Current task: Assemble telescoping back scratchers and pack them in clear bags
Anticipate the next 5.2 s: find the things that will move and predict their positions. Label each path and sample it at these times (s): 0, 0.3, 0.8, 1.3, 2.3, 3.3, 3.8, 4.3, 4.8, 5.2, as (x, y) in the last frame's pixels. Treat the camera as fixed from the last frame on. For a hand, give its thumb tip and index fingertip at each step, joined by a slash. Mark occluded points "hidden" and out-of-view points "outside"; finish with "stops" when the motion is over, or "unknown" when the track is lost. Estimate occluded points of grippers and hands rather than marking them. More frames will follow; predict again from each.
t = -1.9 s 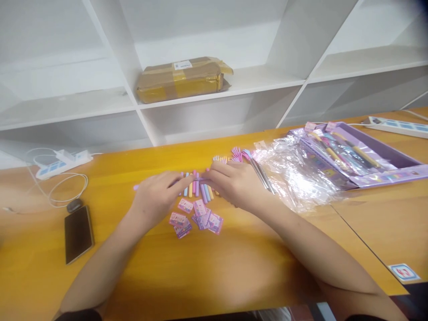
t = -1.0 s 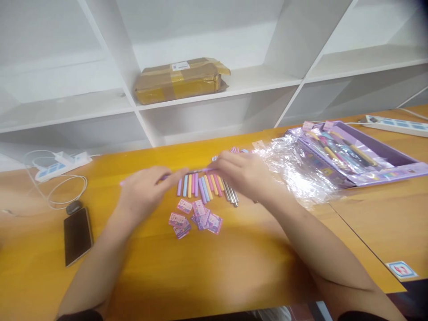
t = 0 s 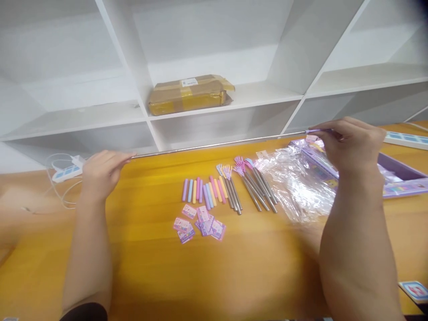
purple telescoping back scratcher: (214, 145) (212, 146) (214, 148) (207, 149) (190, 185) (206, 193) (207, 191) (208, 198) (206, 195) (232, 169)
clear plastic bag: hidden hidden hidden hidden hidden hidden (264, 184) (205, 213) (187, 194) (173, 189)
left hand: (127, 158)/(134, 156) (130, 159)/(135, 156) (126, 162)/(128, 158) (123, 161)/(130, 159) (185, 189)/(188, 184) (209, 205)/(215, 195) (208, 198)/(213, 200) (215, 206)/(212, 205) (209, 197)/(208, 207) (197, 181)/(195, 185)
right hand: (309, 131)/(309, 130) (309, 131)/(308, 131) (314, 133)/(317, 131) (302, 135)/(301, 137) (208, 180)/(207, 184) (289, 181)/(290, 180) (253, 170)/(250, 174) (206, 185)/(205, 180) (205, 186)/(206, 192) (233, 163)/(229, 172)

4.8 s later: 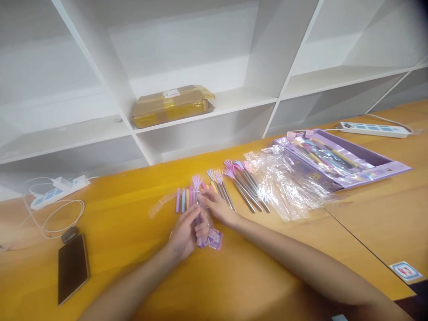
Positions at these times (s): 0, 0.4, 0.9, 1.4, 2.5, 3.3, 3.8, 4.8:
purple telescoping back scratcher: (199, 205) (221, 176) (201, 203) (204, 191) (201, 198) (186, 194) (173, 194) (171, 193)
clear plastic bag: (179, 207) (164, 204) (142, 181) (140, 177) (171, 192) (163, 189) (149, 189) (165, 190)
left hand: (202, 207)/(202, 218) (188, 193)/(186, 196) (164, 184)/(163, 191) (160, 181)/(159, 185) (189, 197)/(185, 193) (180, 192)/(177, 195) (192, 200)/(189, 200) (203, 210)/(199, 212)
right hand: (197, 196)/(199, 201) (221, 171)/(219, 179) (206, 204)/(208, 209) (211, 194)/(215, 200) (205, 200)/(206, 190) (205, 206)/(207, 202) (204, 202)/(212, 207) (206, 209)/(201, 204)

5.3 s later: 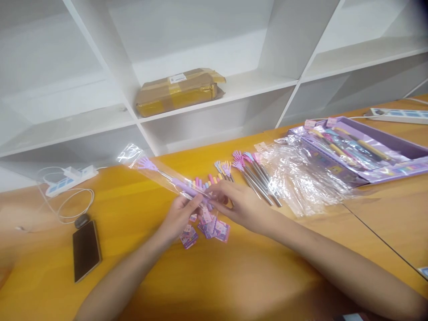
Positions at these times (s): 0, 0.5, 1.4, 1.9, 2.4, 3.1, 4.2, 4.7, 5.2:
purple telescoping back scratcher: (173, 181) (171, 176) (195, 183) (194, 180) (192, 180) (185, 181) (194, 184) stops
clear plastic bag: (167, 177) (165, 171) (192, 176) (189, 171) (186, 170) (176, 169) (185, 170) stops
left hand: (201, 195)/(203, 205) (196, 189)/(195, 188) (200, 195)/(210, 207) (214, 219)/(217, 207) (215, 218)/(218, 208) (214, 214)/(219, 198) (212, 215)/(219, 207) (211, 215)/(221, 214) (211, 215)/(221, 216)
right hand: (212, 202)/(207, 196) (213, 217)/(205, 201) (211, 213)/(209, 214) (210, 214)/(211, 209) (211, 212)/(211, 208) (206, 210)/(213, 215) (211, 207)/(213, 226) (214, 207)/(213, 224) (215, 208)/(210, 221)

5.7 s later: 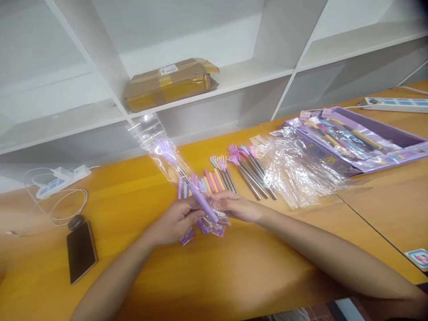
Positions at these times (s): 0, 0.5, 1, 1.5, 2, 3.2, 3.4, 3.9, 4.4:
purple telescoping back scratcher: (189, 184) (188, 195) (182, 218) (186, 229) (186, 232) (196, 266) (197, 266) (190, 252) (191, 252)
clear plastic bag: (179, 171) (182, 186) (178, 210) (184, 221) (184, 223) (196, 255) (197, 255) (190, 244) (190, 245)
left hand: (206, 213)/(217, 216) (186, 189)/(191, 184) (161, 174)/(161, 173) (169, 178)/(165, 171) (166, 178)/(164, 170) (190, 193)/(194, 195) (198, 205)/(198, 198) (178, 188)/(181, 185) (179, 188)/(185, 189)
right hand: (212, 206)/(211, 218) (211, 225)/(214, 228) (208, 245)/(208, 249) (206, 259)/(202, 263) (205, 261)/(205, 260) (201, 203)/(201, 207) (203, 194)/(206, 206) (199, 223)/(200, 209) (197, 216)/(198, 206)

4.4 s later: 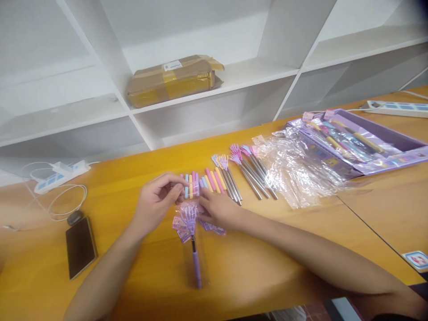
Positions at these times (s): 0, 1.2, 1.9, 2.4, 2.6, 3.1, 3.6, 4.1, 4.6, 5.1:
purple telescoping back scratcher: (194, 250) (196, 260) (199, 255) (199, 254) (199, 253) (200, 264) (200, 263) (201, 268) (197, 266) (197, 266)
clear plastic bag: (193, 243) (195, 257) (199, 250) (199, 249) (199, 249) (199, 252) (199, 252) (200, 258) (197, 255) (197, 255)
pink and purple label card: hidden (222, 166) (221, 175) (218, 176) (215, 176) (197, 184) (193, 191) (192, 202) (188, 204) (187, 208)
left hand: (182, 185)/(189, 186) (193, 204)/(199, 196) (198, 197)/(198, 184) (198, 195)/(200, 184) (200, 192)/(199, 195) (194, 187)/(197, 190) (190, 185)/(196, 188) (189, 188)/(198, 185) stops
right hand: (198, 214)/(199, 204) (220, 164)/(229, 165) (223, 174)/(227, 177) (220, 175)/(226, 179) (218, 176)/(222, 179) (200, 187)/(208, 181) (197, 191)/(198, 187) (196, 201)/(184, 197) (197, 203)/(184, 203) (193, 207)/(180, 207)

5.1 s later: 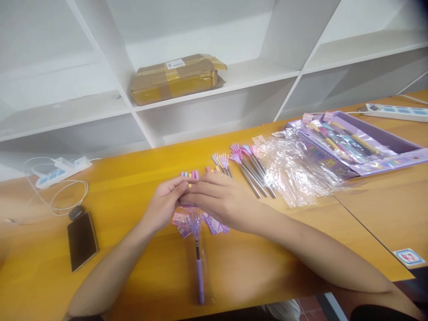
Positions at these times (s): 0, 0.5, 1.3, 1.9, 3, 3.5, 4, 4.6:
purple telescoping back scratcher: (199, 258) (197, 253) (197, 255) (201, 230) (199, 227) (197, 222) (197, 226) (195, 230)
clear plastic bag: (199, 248) (196, 245) (197, 245) (201, 222) (199, 219) (197, 215) (197, 219) (195, 222)
pink and purple label card: (189, 203) (188, 198) (194, 202) (198, 180) (197, 180) (195, 180) (198, 183) (198, 187)
left hand: (192, 183)/(199, 181) (188, 177)/(193, 179) (185, 178)/(196, 174) (204, 191)/(208, 191) (201, 194)/(203, 198) (196, 190)/(202, 184) (194, 189)/(201, 186) (192, 189)/(197, 197)
right hand: (195, 202)/(182, 202) (197, 199)/(187, 199) (195, 190)/(190, 188) (205, 176)/(203, 174) (201, 190)/(193, 188) (208, 199)/(205, 200) (196, 186)/(213, 195) (194, 196)/(203, 202)

